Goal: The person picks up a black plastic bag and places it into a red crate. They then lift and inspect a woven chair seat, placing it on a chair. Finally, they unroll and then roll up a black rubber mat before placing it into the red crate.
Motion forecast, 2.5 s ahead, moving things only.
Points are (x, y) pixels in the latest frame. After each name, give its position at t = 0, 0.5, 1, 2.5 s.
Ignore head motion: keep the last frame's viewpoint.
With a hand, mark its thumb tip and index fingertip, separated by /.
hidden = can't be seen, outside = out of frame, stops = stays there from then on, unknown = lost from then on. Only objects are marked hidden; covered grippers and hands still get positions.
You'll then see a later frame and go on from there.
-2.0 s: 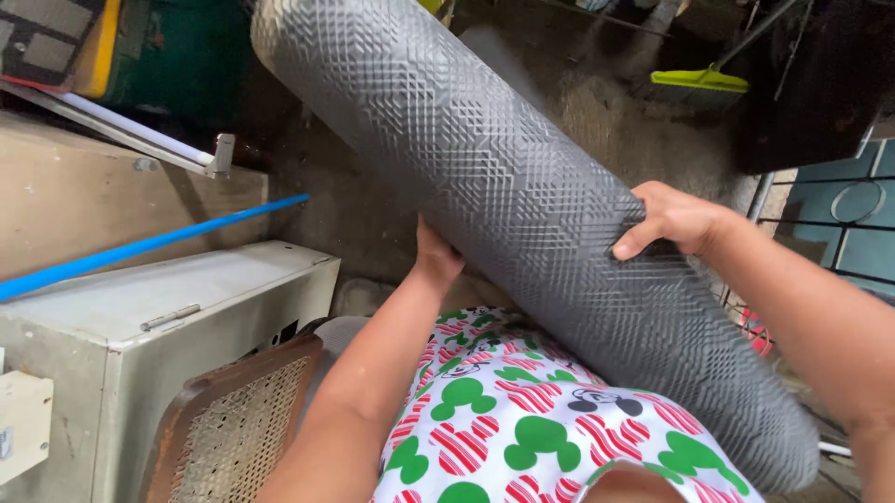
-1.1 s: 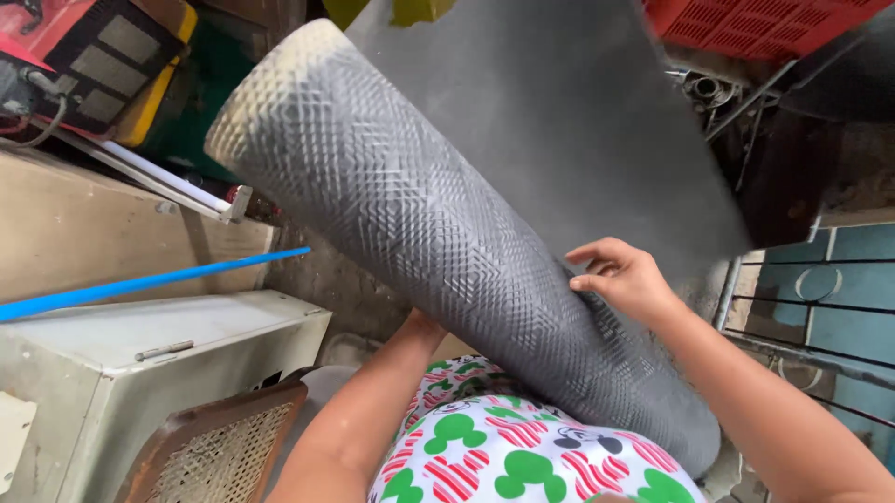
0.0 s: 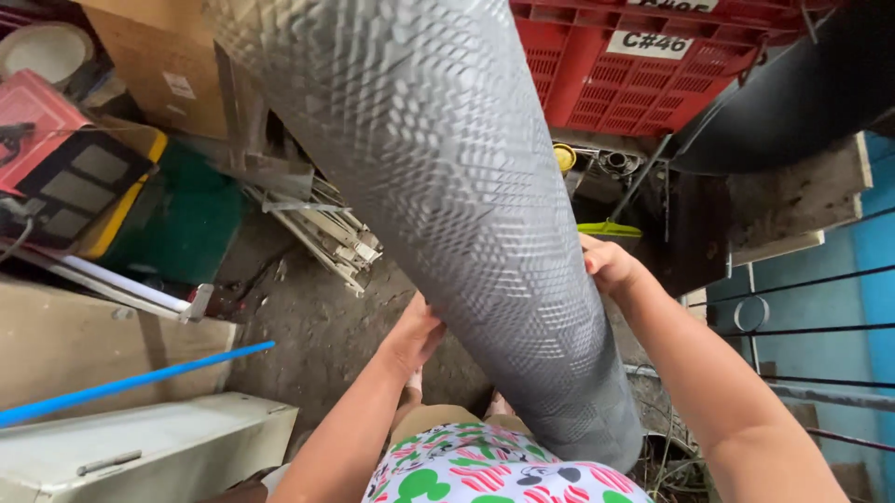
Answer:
rolled black rubber mat: (468, 217) (456, 215) (528, 203) (291, 99)
left hand: (449, 304)/(455, 268) (423, 301)/(444, 256) (465, 254)/(453, 221) (368, 138)/(408, 139)
right hand: (589, 263)/(532, 241) (553, 276)/(543, 225) (635, 246)/(584, 205) (446, 180)/(492, 100)

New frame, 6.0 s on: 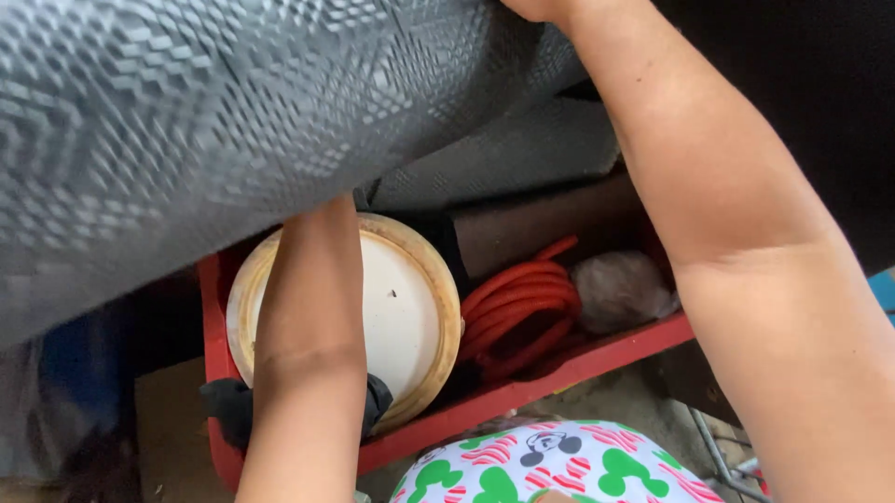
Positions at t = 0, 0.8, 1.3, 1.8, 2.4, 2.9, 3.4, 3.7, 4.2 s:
rolled black rubber mat: (266, 119) (338, 104) (360, 101) (424, 130) (422, 131) (386, 117) (381, 111) (370, 133) (395, 121)
left hand: (275, 71)/(308, 35) (358, 154)/(377, 145) (499, 88)/(492, 33) (481, 69)/(460, 37) (463, 51)/(439, 42) unknown
right hand: (463, 4)/(482, 1) (492, 28)/(505, 31) unknown

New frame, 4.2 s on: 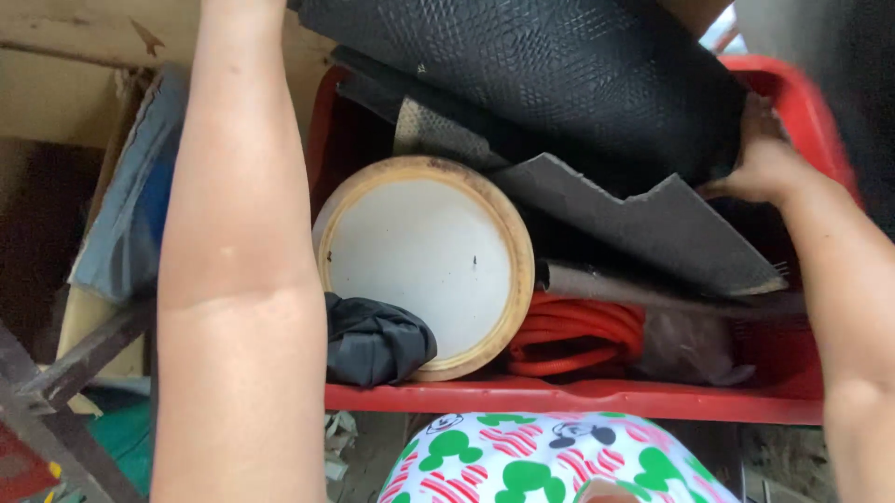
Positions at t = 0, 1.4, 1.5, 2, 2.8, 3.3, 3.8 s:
left hand: (314, 23)/(299, 37) (312, 166)/(226, 126) (286, 207)/(202, 175) (317, 419)/(259, 406) outside outside outside
right hand: (697, 198)/(755, 88) (517, 178)/(517, 133) (485, 192)/(481, 148) (367, 409)/(317, 395) outside outside outside

